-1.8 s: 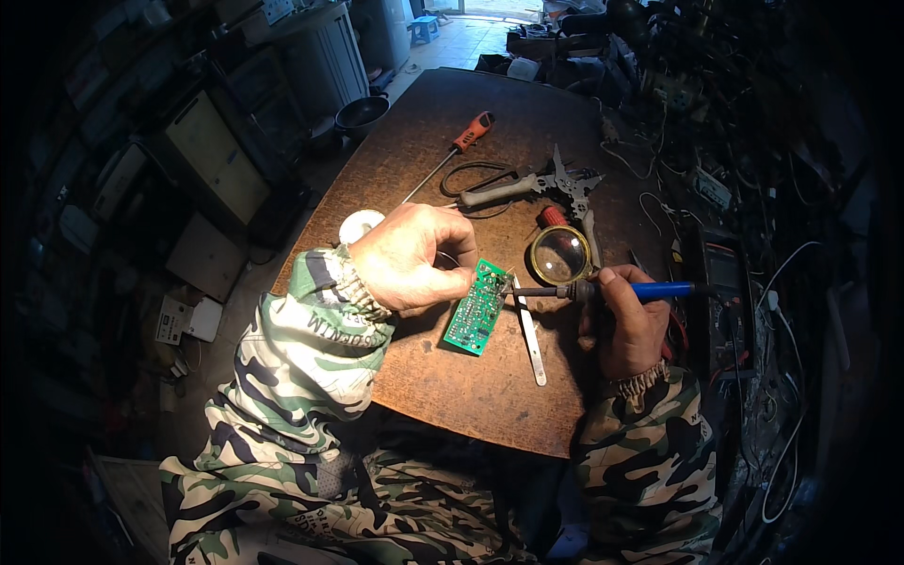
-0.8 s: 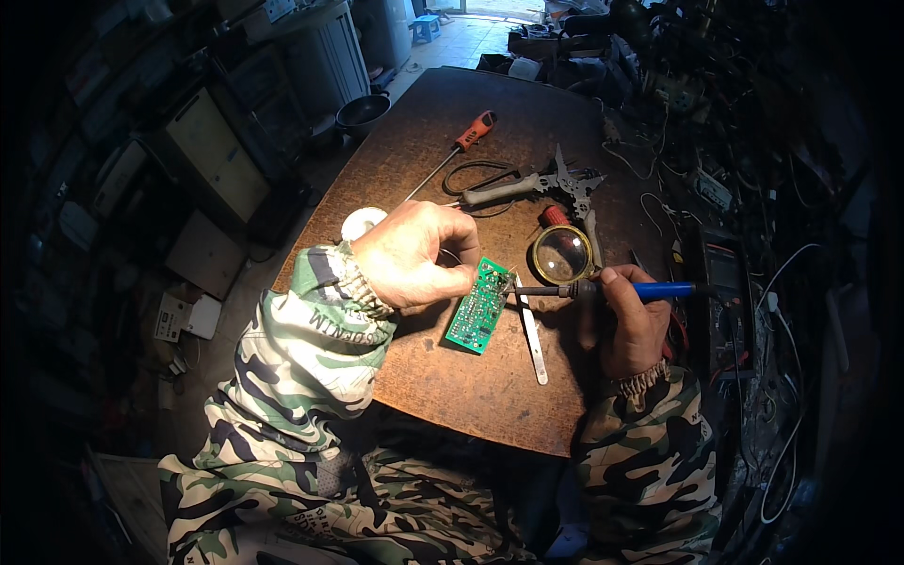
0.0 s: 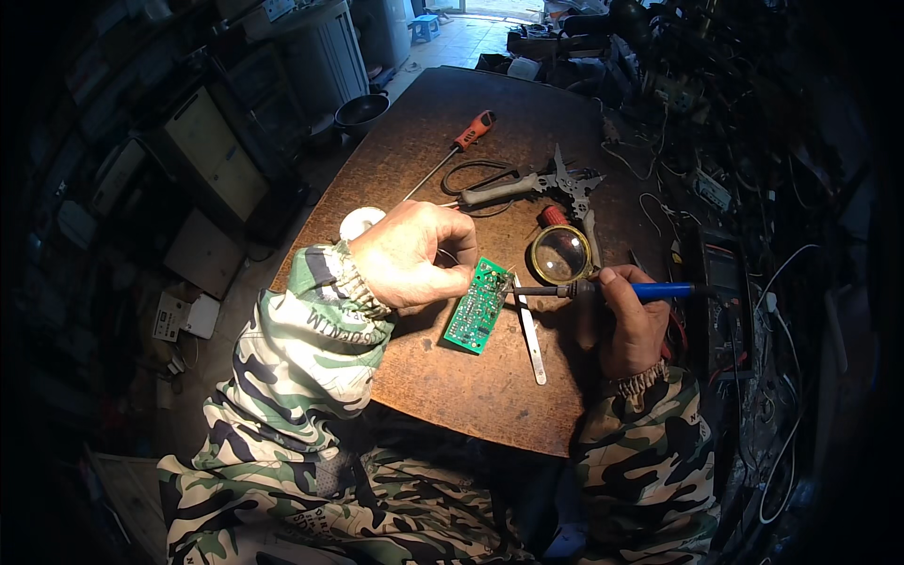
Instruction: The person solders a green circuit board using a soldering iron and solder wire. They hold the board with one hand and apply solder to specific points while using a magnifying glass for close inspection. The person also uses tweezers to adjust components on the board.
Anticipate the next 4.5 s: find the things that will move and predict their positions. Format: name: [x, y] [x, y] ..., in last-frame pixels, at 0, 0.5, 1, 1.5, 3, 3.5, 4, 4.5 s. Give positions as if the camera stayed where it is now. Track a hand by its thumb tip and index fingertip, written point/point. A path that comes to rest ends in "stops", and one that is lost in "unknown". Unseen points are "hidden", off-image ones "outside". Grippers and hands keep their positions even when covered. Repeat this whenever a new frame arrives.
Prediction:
blue-handled soldering iron: [605, 290] [601, 288] [602, 288] [614, 288] [605, 288] [611, 286] [623, 283] [629, 282]
left hand: [469, 279]/[461, 269] [456, 275]/[454, 269] [464, 280]/[458, 272] [475, 276]/[468, 270] [473, 270]/[464, 263] [482, 260]/[471, 252] [486, 268]/[483, 249] [490, 285]/[494, 257]
right hand: [607, 270]/[597, 278] [604, 267]/[593, 276] [605, 267]/[594, 277] [620, 267]/[609, 278] [612, 268]/[599, 277] [616, 265]/[606, 276] [636, 258]/[624, 271] [642, 256]/[630, 269]

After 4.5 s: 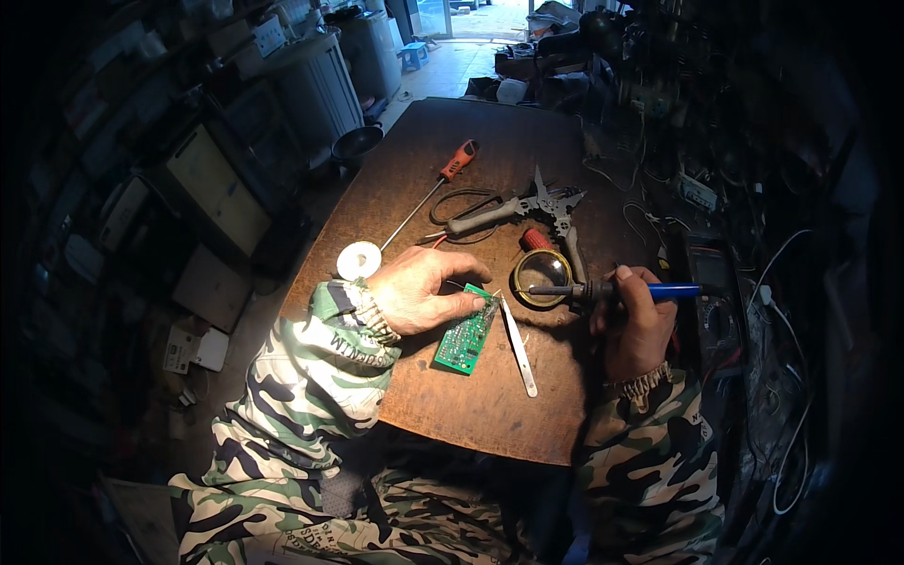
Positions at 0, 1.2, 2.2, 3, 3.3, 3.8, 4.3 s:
green circuit board: [466, 331] [509, 287] [486, 287] [465, 299] [469, 299] [468, 295] [464, 292]
blue-handled soldering iron: [613, 291] [599, 281] [531, 266] [508, 280] stops
thin silver solder wire: [480, 297] hidden [457, 309] [384, 290] [387, 262] [433, 282] [452, 276]
left hand: [480, 305]/[484, 278] [484, 270]/[499, 246] [440, 304]/[447, 297] [381, 293]/[390, 301] [384, 275]/[385, 268] [415, 275]/[418, 289] [449, 277]/[446, 277]
right hand: [622, 265]/[613, 279] [570, 301]/[575, 266] [510, 311]/[504, 264] [502, 317]/[483, 285] [506, 310]/[484, 281] [505, 309]/[486, 281] [516, 311]/[489, 273]

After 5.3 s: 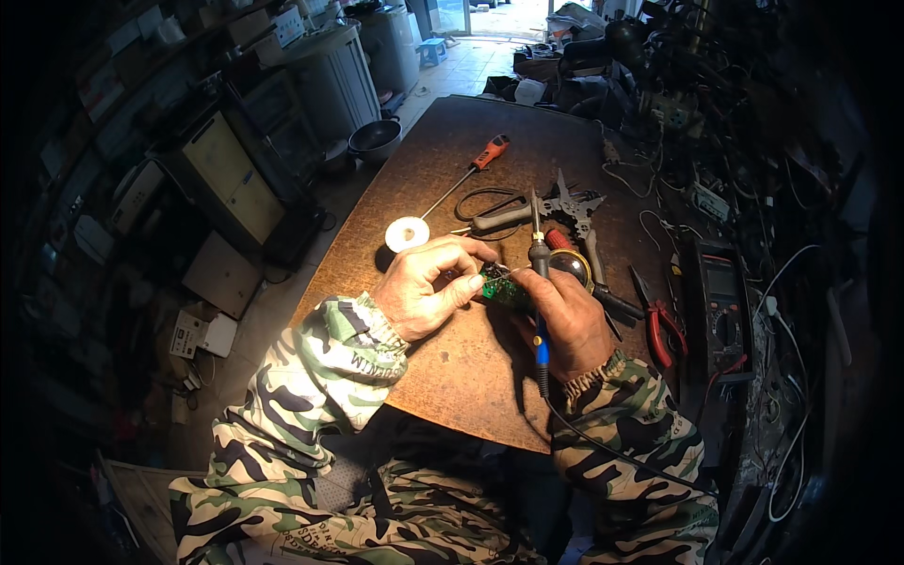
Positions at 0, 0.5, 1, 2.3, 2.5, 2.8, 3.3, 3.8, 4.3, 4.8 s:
green circuit board: [504, 288] [515, 297] [512, 296] [519, 302] stops
blue-handled soldering iron: [540, 277] [629, 260] [615, 261] [617, 264] [617, 263] [595, 274] [569, 268] [588, 266] [622, 265] [609, 273]
thin silver solder wire: [494, 277] [477, 288] [474, 283] [482, 281] [483, 281] [500, 277] [506, 284] [493, 284] stops
left hand: [478, 279]/[469, 284] [467, 288]/[457, 294] [462, 285]/[452, 289] [473, 278]/[462, 283] [474, 278]/[463, 285] [485, 273]/[478, 284] [491, 284]/[487, 287] [485, 286]/[481, 285] stops
right hand: [528, 309]/[520, 270] [651, 240]/[617, 217] [624, 244]/[607, 241] [627, 245]/[614, 249] [627, 246]/[612, 244] [569, 278]/[576, 239] [540, 293]/[549, 250] [573, 267]/[580, 232] [638, 245]/[620, 251] [619, 250]/[608, 262]

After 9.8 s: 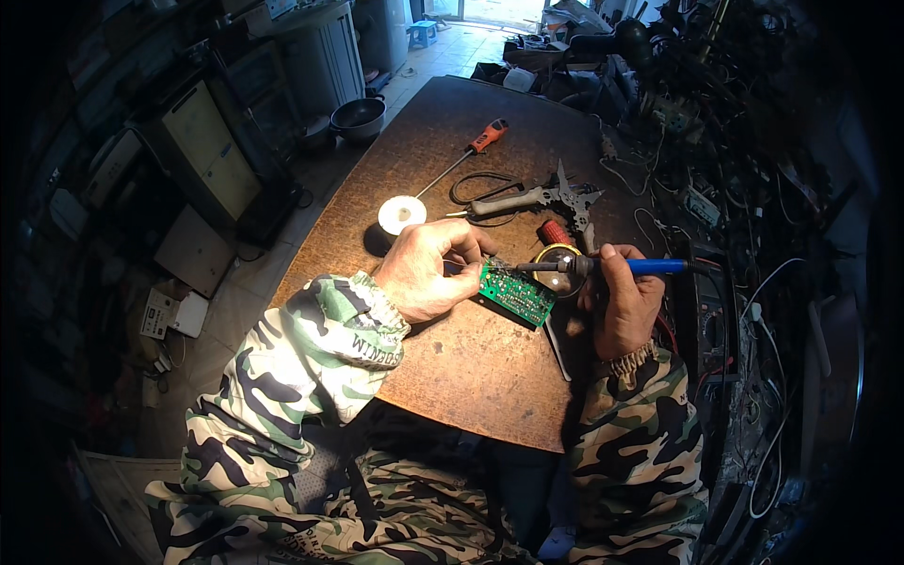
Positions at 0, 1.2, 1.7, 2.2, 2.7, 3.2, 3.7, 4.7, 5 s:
blue-handled soldering iron: [599, 266] [602, 268] [601, 268] [601, 269] [600, 268] [600, 269] [601, 270] [610, 265] [623, 250]
thin silver solder wire: hidden [490, 268] [490, 269] [489, 268] [488, 268] [489, 268] [489, 268] [476, 256] [488, 251]

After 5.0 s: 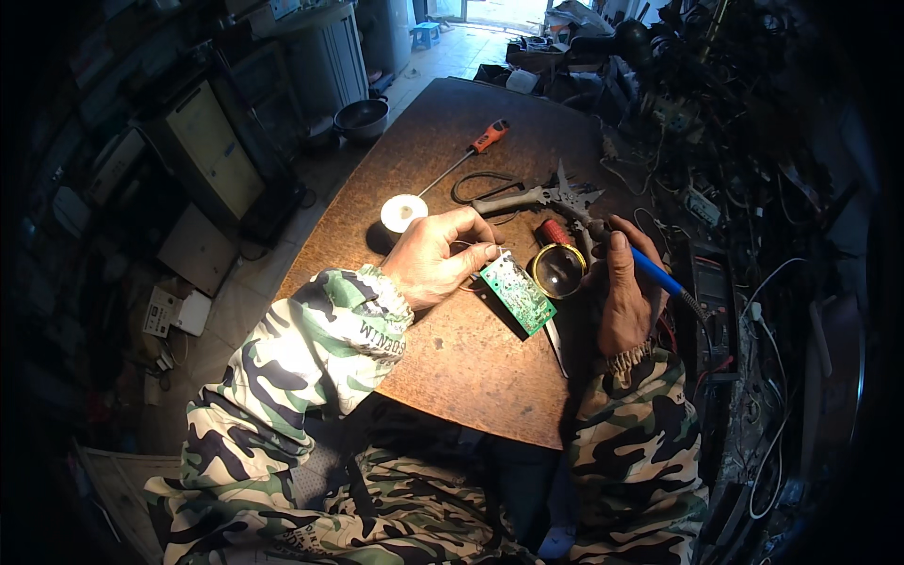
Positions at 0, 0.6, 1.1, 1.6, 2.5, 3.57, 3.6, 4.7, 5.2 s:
green circuit board: [517, 292] [525, 301] [518, 300] [479, 305] [475, 302] [492, 289] stops
blue-handled soldering iron: [614, 242] [631, 231] [633, 233] [610, 263] [612, 253] [594, 290] stops
thin silver solder wire: [484, 246] [490, 291] hidden hidden hidden hidden hidden hidden hidden
left hand: [490, 250]/[490, 245] [479, 290]/[470, 278] [505, 341]/[505, 248] [450, 337]/[495, 255] [447, 327]/[493, 261] [465, 300]/[501, 262] [466, 301]/[500, 262] [487, 309]/[511, 262] [486, 309]/[512, 261]
right hand: [616, 233]/[611, 220] [629, 216]/[620, 211] [638, 214]/[623, 210] [633, 235]/[617, 250] [630, 228]/[617, 244] [608, 264]/[598, 280] stops

